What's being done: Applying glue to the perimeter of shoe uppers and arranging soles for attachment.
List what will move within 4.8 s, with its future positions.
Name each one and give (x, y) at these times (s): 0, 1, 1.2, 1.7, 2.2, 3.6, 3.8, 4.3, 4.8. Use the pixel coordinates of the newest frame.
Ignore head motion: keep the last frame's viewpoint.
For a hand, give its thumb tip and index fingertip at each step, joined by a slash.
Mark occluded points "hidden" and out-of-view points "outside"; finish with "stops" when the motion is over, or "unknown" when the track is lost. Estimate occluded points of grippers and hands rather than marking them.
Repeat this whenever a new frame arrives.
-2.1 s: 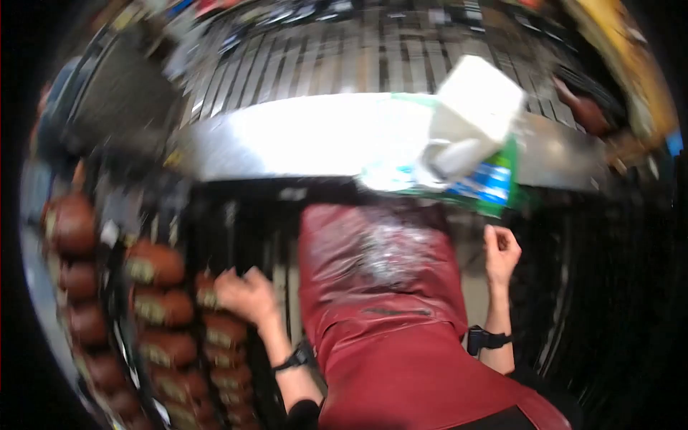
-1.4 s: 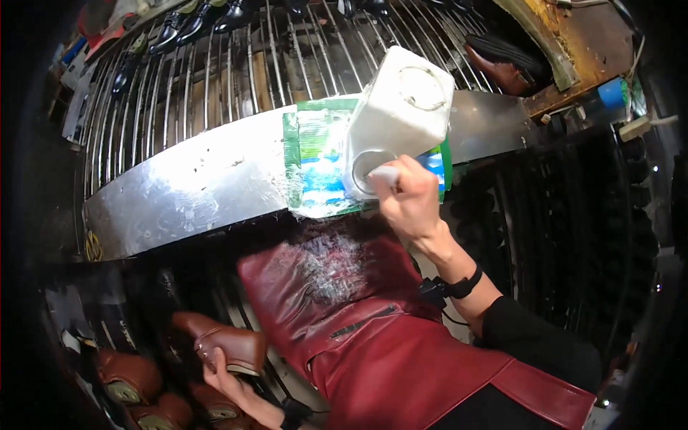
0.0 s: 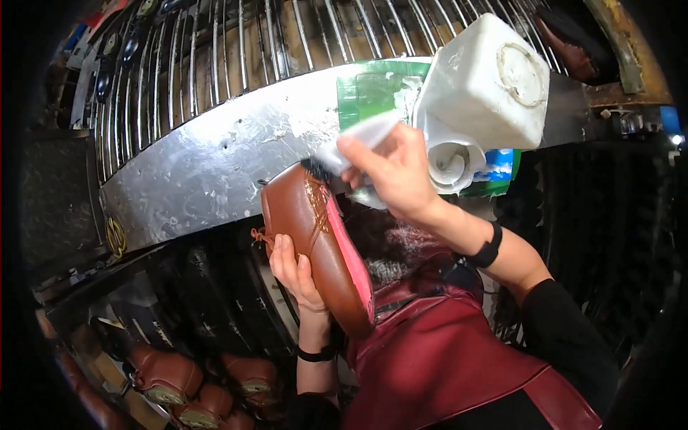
white-handled glue brush: (349, 145) (418, 240) (452, 295) (431, 184) (487, 178) (456, 324) (469, 297) (487, 267) (431, 109)
brown leather shoe upper: (317, 245) (333, 254) (327, 242) (277, 167) (288, 197) (347, 259) (341, 258) (333, 263) (351, 256)
left hand: (323, 254)/(299, 255) (340, 241)/(299, 223) (325, 223)/(288, 202) (308, 205)/(265, 137) (286, 253)/(249, 196) (285, 258)/(307, 227) (277, 252)/(312, 221) (308, 250)/(312, 208) (328, 292)/(313, 240)
right hand: (343, 142)/(342, 145) (420, 254)/(411, 248) (438, 310)/(439, 294) (434, 231)/(429, 195) (484, 170)/(480, 168) (439, 339)/(446, 323) (457, 342)/(457, 323) (502, 348)/(488, 346) (472, 193)/(456, 162)

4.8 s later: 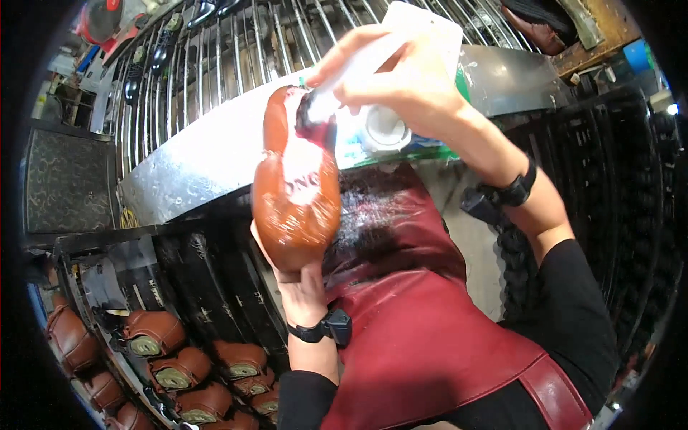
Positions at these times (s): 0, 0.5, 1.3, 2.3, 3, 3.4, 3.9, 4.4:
white-handled glue brush: (349, 75) (364, 132) (400, 126) (433, 131) (396, 141) (329, 164) (319, 139) (367, 273)
brown leather shoe upper: (296, 181) (266, 169) (219, 67) (238, 53) stops
brown leather shoe upper: (153, 332) (153, 332) (153, 332) (163, 319) (290, 216) (294, 212) stops
left hand: (282, 218)/(282, 191) (253, 239)/(239, 199) (218, 53)/(200, 56) (144, 312)/(142, 332) (269, 216)/(255, 221) (285, 213)/(272, 203) (285, 210)/(276, 201) (291, 205)/(275, 190)
right hand: (339, 91)/(333, 81) (386, 108)/(379, 125) (408, 116)/(407, 126) (433, 126)/(433, 120) (411, 124)/(399, 134) (328, 157)/(326, 161) (315, 130)/(315, 138) (364, 285)/(357, 274)

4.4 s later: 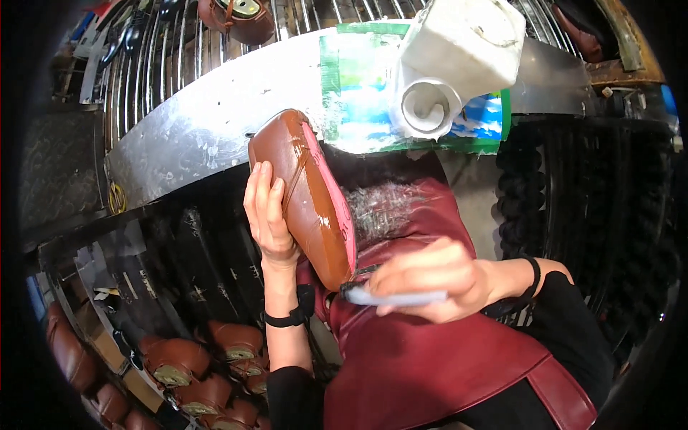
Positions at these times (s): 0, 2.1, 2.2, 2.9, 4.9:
white-handled glue brush: (393, 297) (419, 165) (414, 178) (421, 254) (401, 116)
brown leather shoe upper: (303, 199) (332, 202) (332, 201) (307, 200) (189, 45)
left hand: (297, 193)/(279, 178) (284, 236)/(285, 191) (282, 232)/(284, 188) (247, 192)/(269, 169) (188, 38)/(181, 44)
right hand: (388, 309)/(382, 298) (418, 146)/(414, 158) (413, 169)/(410, 176) (406, 266)/(411, 249) (425, 96)/(419, 107)

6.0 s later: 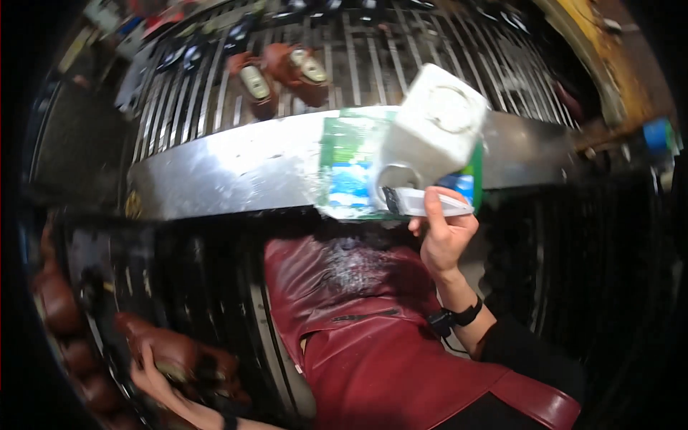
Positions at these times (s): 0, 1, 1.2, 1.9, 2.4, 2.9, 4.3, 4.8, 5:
white-handled glue brush: (426, 202) (348, 232) (341, 193) (348, 334) (370, 298) (353, 182) (374, 254) (364, 281) (368, 293)
brown leather shoe upper: (161, 347) (297, 250) (299, 251) (298, 252) (304, 242) (280, 170) (312, 263) (300, 240) (288, 235)
left hand: (171, 330)/(158, 319) (296, 251)/(280, 241) (297, 252)/(280, 241) (298, 240)/(279, 225) (302, 227)/(279, 198) (293, 200)/(277, 154) (272, 275)/(287, 242) (258, 241)/(271, 222) (246, 227)/(268, 214)
right hand: (427, 194)/(425, 190) (347, 226)/(346, 227) (335, 191)/(337, 190) (374, 353)/(346, 326) (362, 308)/(358, 288) (355, 204)/(340, 176) (371, 253)/(371, 254) (357, 290)/(358, 283) (354, 305)/(357, 289)

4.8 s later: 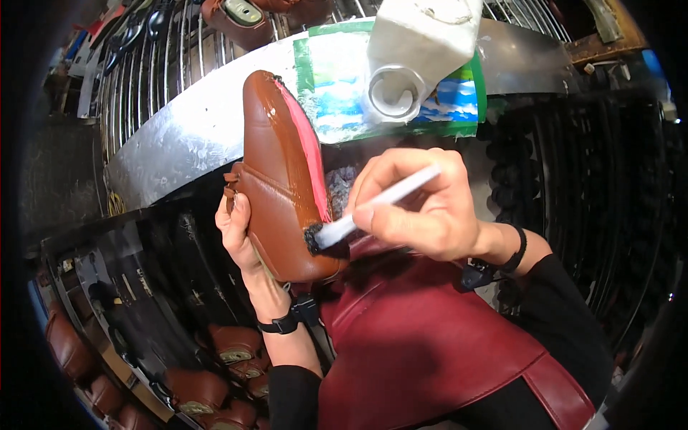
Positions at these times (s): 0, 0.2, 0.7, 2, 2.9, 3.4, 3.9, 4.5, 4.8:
white-handled glue brush: (372, 209) (382, 222) (331, 107) (403, 97) (413, 101) (361, 132) (294, 92) (351, 238) (358, 189)
brown leather shoe upper: (285, 181) (270, 178) (248, 179) (215, 31) stops
brown leather shoe upper: (234, 342) (234, 342) (234, 342) (234, 342) (235, 254) (280, 190) (279, 193) (277, 192) (283, 192)
left hand: (236, 195)/(247, 169) (219, 183)/(241, 160) (264, 183)/(262, 158) (221, 92)/(197, 91) (233, 281)/(232, 265) (277, 192)/(260, 189) (275, 198)/(262, 192) (273, 187)/(256, 179) (280, 184)/(255, 169)
right hand: (366, 222)/(365, 213) (367, 243)/(366, 220) (333, 96)/(281, 96) (419, 79)/(409, 91) (406, 98)/(409, 95) (368, 120)/(362, 123) (284, 85)/(288, 95) (347, 248)/(336, 238) (352, 210)/(348, 206)

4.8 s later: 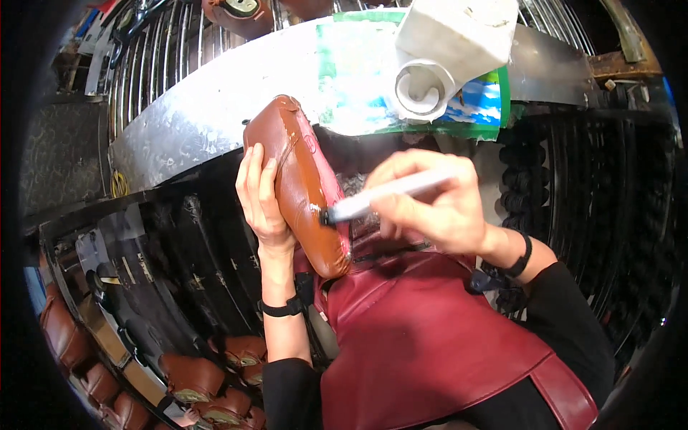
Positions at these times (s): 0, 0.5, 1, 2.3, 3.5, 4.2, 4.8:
white-handled glue brush: (385, 193) (404, 215) (369, 75) (399, 217) (451, 131) (360, 115) (397, 98)
brown leather shoe upper: (298, 185) (270, 150) (218, 56) (324, 169) (302, 159) (291, 128) (203, 30)
left hand: (294, 176)/(270, 159) (275, 147)/(246, 107) (246, 125)/(215, 72) (264, 208)/(269, 166) (303, 156)/(284, 129) (242, 156)/(240, 135) (205, 11)/(185, 21)
right hand: (377, 217)/(372, 211) (390, 240)/(376, 204) (364, 87)/(361, 71) (395, 228)/(396, 217) (406, 186)/(369, 151) (394, 68)/(377, 79) (417, 79)/(415, 92)

